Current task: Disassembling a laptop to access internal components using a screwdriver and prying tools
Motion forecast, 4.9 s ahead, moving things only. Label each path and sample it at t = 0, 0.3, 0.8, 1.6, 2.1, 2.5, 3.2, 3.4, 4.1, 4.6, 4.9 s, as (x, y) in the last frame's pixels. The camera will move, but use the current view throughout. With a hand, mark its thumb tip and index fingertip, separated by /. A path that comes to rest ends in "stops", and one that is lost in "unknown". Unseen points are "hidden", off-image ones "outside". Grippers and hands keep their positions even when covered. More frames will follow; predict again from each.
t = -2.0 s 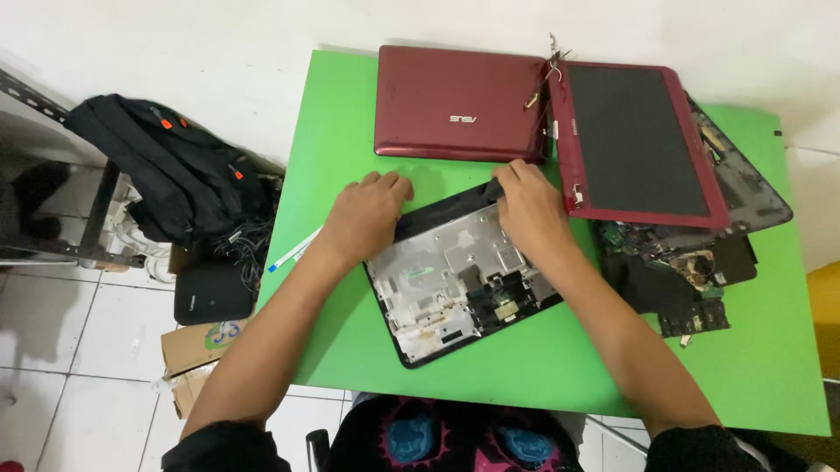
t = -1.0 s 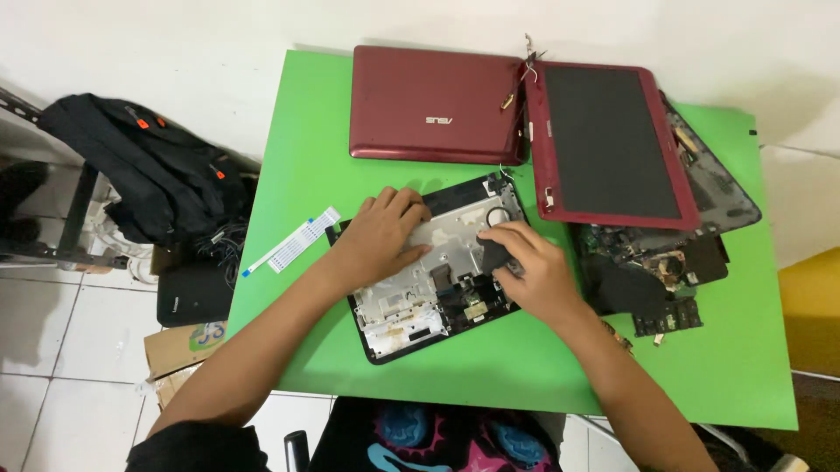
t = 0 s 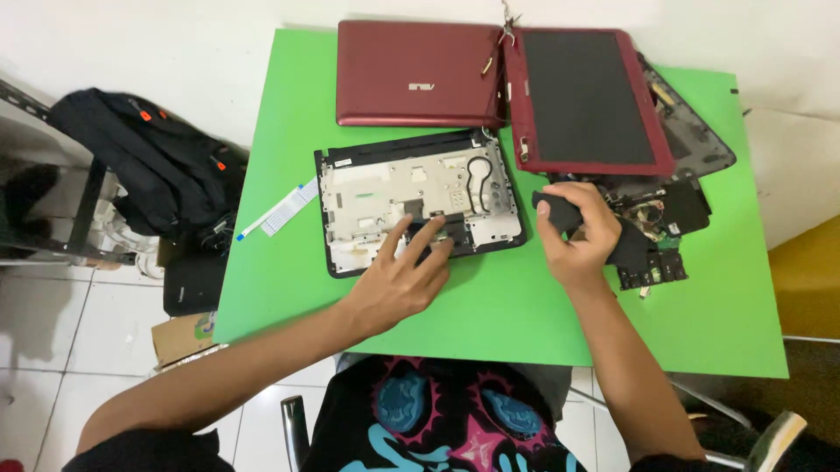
silver laptop keyboard and palmrest assembly: (420, 202) (398, 172) (405, 117) (430, 231) (438, 226) (436, 222) (435, 224) (434, 225) (431, 231) (436, 240) (439, 246)
small black cloth: (558, 212) (555, 215) (552, 219) (479, 232) (477, 222) (473, 222) (473, 223) (472, 225) (491, 226) (496, 195) (441, 204)
left hand: (441, 263)/(438, 265) (428, 212)/(442, 197) (325, 171)/(320, 140) (384, 341)/(382, 364) (412, 195)/(411, 193) (394, 221)/(395, 212) (399, 251)/(390, 214) (407, 246)/(392, 217) (392, 213)/(394, 170) (390, 216)/(385, 174) (386, 219)/(380, 186)
right hand: (543, 198)/(547, 192) (540, 202)/(543, 196) (540, 206)/(541, 200) (489, 235)/(469, 220) (485, 225)/(468, 207) (476, 224)/(460, 205) (472, 222)/(459, 204) (471, 224)/(460, 204) (491, 225)/(479, 209) (499, 204)/(495, 182) (449, 209)/(437, 188)

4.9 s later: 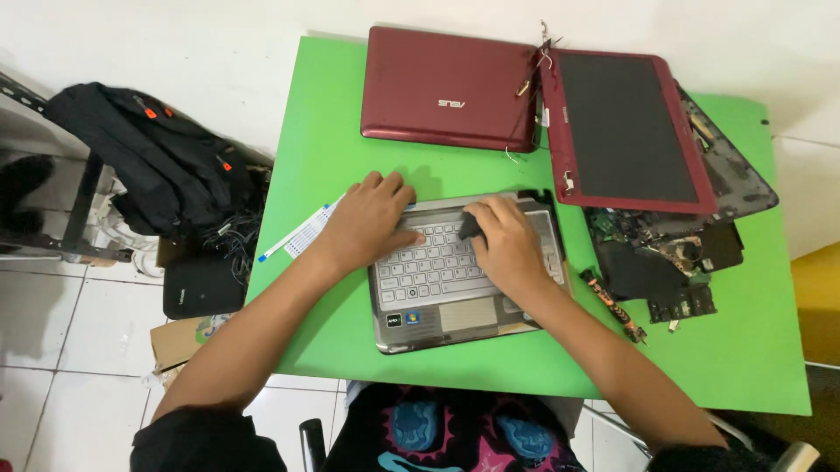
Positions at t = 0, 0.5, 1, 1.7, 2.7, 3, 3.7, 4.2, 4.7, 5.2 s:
small black cloth: (470, 227) (474, 216) (452, 247) (392, 339) (486, 171) (455, 236) (474, 213) (458, 248) (434, 279) (494, 185)
left hand: (412, 240)/(408, 205) (411, 278)/(393, 269) (425, 241)/(421, 226) (425, 237)/(426, 217) (413, 270)/(439, 215) (414, 256)/(435, 224) (424, 249)/(438, 224) (421, 239)/(438, 218) (422, 242)/(444, 205) (425, 240)/(442, 209)
right hand: (477, 231)/(467, 210) (484, 218)/(466, 198) (455, 250)/(442, 230) (399, 323)/(376, 318) (486, 181)/(483, 159) (457, 244)/(450, 227) (480, 225)/(469, 199) (466, 246)/(450, 234) (444, 275)/(428, 278) (500, 197)/(491, 171)

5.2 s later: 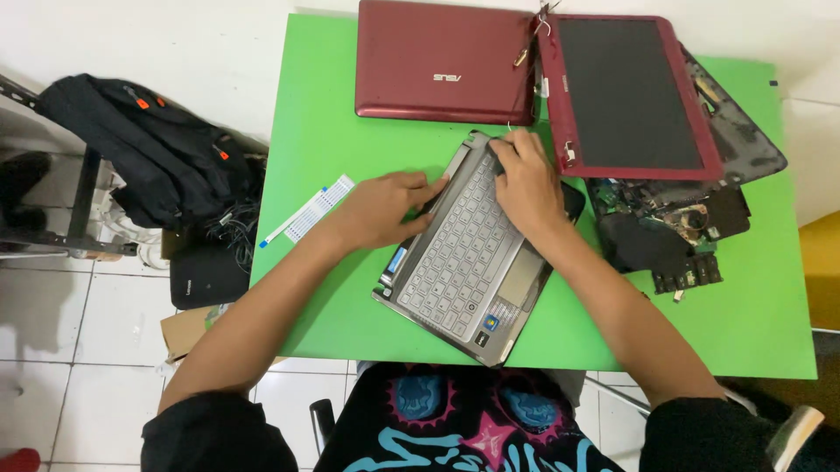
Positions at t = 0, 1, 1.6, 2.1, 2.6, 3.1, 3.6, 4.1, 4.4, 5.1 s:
small black cloth: (497, 163) (455, 258) (439, 299) (495, 221) (439, 320) (462, 254) (469, 240) (503, 181) (501, 178) (454, 280)
left hand: (430, 220)/(446, 188) (430, 223)/(443, 191) (430, 224)/(447, 188) (438, 236)/(447, 182) (432, 225)/(448, 184) stops
right hand: (504, 174)/(494, 148) (461, 246)/(438, 244) (442, 294)/(424, 293) (483, 216)/(475, 205) (431, 322)/(421, 306) (461, 249)/(443, 242) (476, 235)/(457, 226) (511, 188)/(494, 169) (508, 191)/(497, 160) (442, 276)/(439, 265)

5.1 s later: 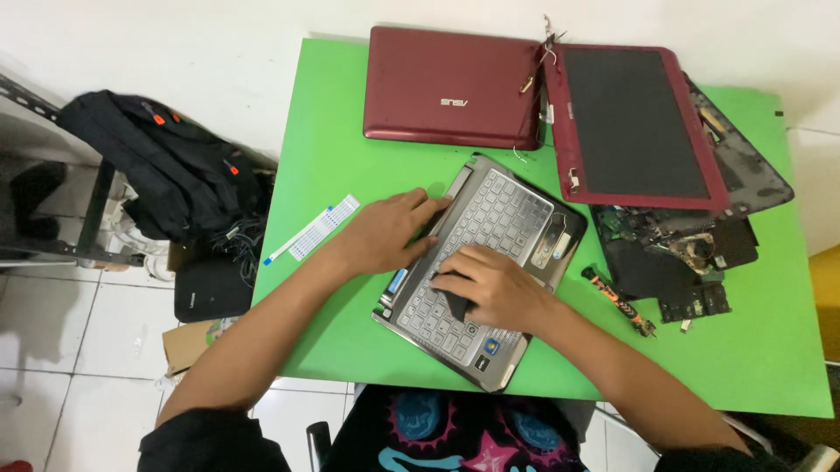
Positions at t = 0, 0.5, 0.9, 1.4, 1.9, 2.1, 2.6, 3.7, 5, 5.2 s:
silver laptop keyboard and palmrest assembly: (480, 270) (484, 260) (488, 256) (486, 258) (487, 260) (487, 257) (487, 257) (466, 262) stops
small black cloth: (455, 300) (445, 291) (453, 269) (440, 294) (444, 298) (437, 310) (453, 283) (512, 195) (431, 356) (440, 363)
left hand: (434, 242)/(448, 208) (443, 214)/(452, 190) (446, 207)/(453, 187) (446, 209)/(456, 191) (448, 211)/(457, 195) (448, 210)/(458, 192) (441, 212)/(462, 195) (423, 224)/(441, 208) (455, 235)/(471, 207) (454, 238)/(472, 207)
right hand: (443, 296)/(441, 285) (443, 290)/(430, 279) (458, 271)/(444, 251) (446, 288)/(428, 278) (447, 282)/(427, 278) (441, 289)/(418, 290) (462, 268)/(439, 265) (519, 208)/(510, 180) (434, 333)/(410, 326) (435, 355)/(416, 337)

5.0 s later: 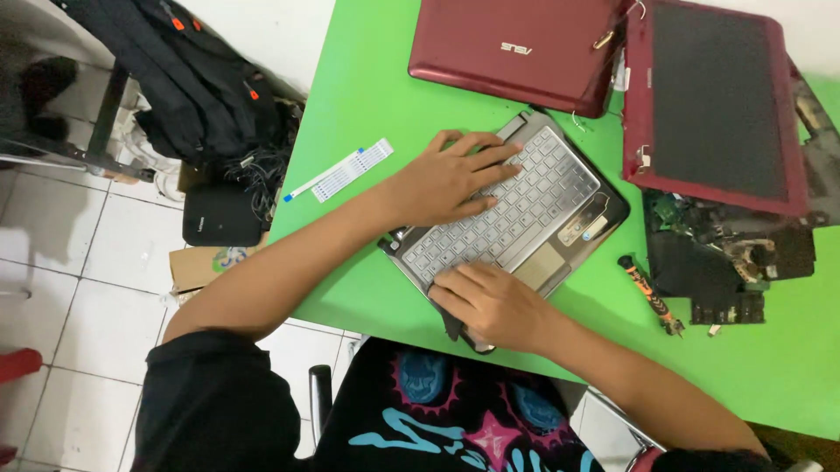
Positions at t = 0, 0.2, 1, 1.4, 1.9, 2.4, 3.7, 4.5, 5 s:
small black cloth: (451, 323) (460, 331) (522, 252) (581, 173) (564, 218) (483, 304) (574, 199) (575, 189) (513, 265)
left hand: (495, 200)/(518, 171) (493, 202)/(519, 171) (495, 205)/(518, 172) (500, 204)/(520, 173) (501, 218)/(519, 171) (506, 209)/(523, 161) stops
right hand: (458, 299)/(433, 288) (456, 322)/(437, 300) (520, 248)/(508, 230) (577, 189)/(585, 151) (563, 231)/(559, 202) (489, 307)/(476, 282) (568, 202)/(569, 183) (573, 207)/(574, 177) (513, 274)/(515, 250)

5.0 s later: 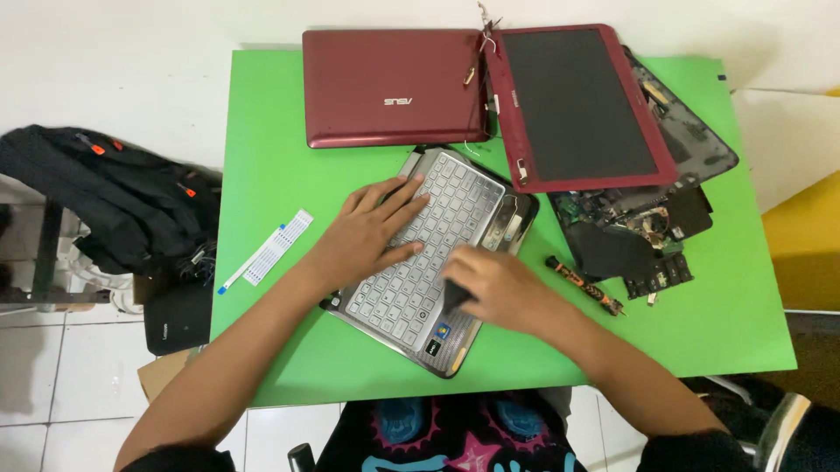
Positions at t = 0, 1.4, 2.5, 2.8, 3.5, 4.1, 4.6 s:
silver laptop keyboard and palmrest assembly: (430, 260) (433, 260) (431, 264) (426, 270) (422, 270) (431, 262) (421, 238)
small black cloth: (454, 294) (468, 265) (484, 261) (507, 215) (492, 235) (505, 236) (504, 270)
left hand: (423, 245)/(430, 199) (411, 248)/(420, 217) (430, 294)/(421, 220) (424, 302)/(416, 230) (426, 309)/(430, 234) (419, 286)/(436, 224) (378, 247)/(404, 206)
right hand: (457, 301)/(450, 279) (468, 275)/(457, 251) (485, 274)/(471, 245) (508, 226)/(501, 199) (493, 248)/(480, 222) (493, 238)/(488, 220) (493, 280)/(486, 259)

